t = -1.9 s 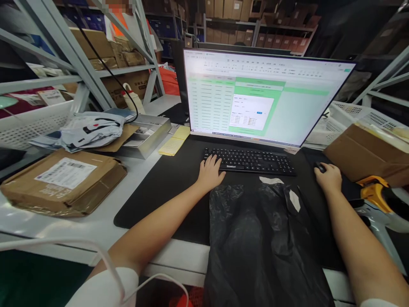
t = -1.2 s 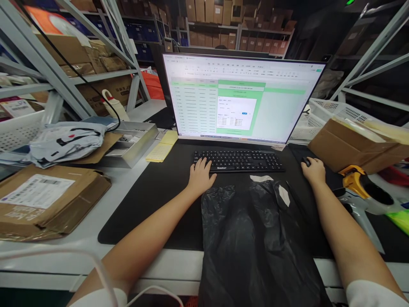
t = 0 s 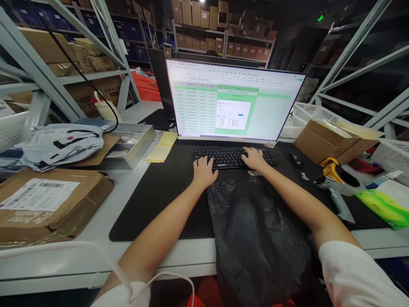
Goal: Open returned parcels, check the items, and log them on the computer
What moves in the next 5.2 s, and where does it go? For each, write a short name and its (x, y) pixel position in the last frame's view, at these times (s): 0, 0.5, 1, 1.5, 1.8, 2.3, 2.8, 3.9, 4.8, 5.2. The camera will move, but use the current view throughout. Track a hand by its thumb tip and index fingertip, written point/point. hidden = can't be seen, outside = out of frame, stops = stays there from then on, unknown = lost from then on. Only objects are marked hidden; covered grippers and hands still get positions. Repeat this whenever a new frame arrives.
right hand: (243, 154)/(243, 147) (231, 157)/(231, 152) (240, 154)/(242, 150) (238, 154)/(240, 149) (227, 161)/(227, 157) (229, 160)/(228, 157) (223, 162)/(224, 156) (305, 115)/(292, 116) (291, 159)/(294, 154) (291, 158)/(294, 153)

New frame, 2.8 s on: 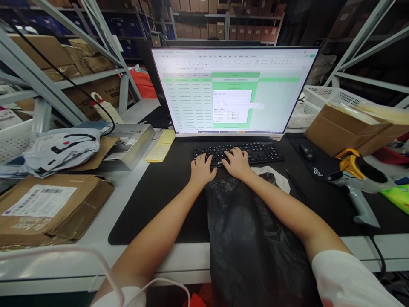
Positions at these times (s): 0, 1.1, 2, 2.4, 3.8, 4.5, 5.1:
right hand: (223, 159)/(224, 152) (317, 101)/(301, 103) (301, 152)/(304, 146) (301, 151)/(304, 145) (300, 152)/(308, 147) stops

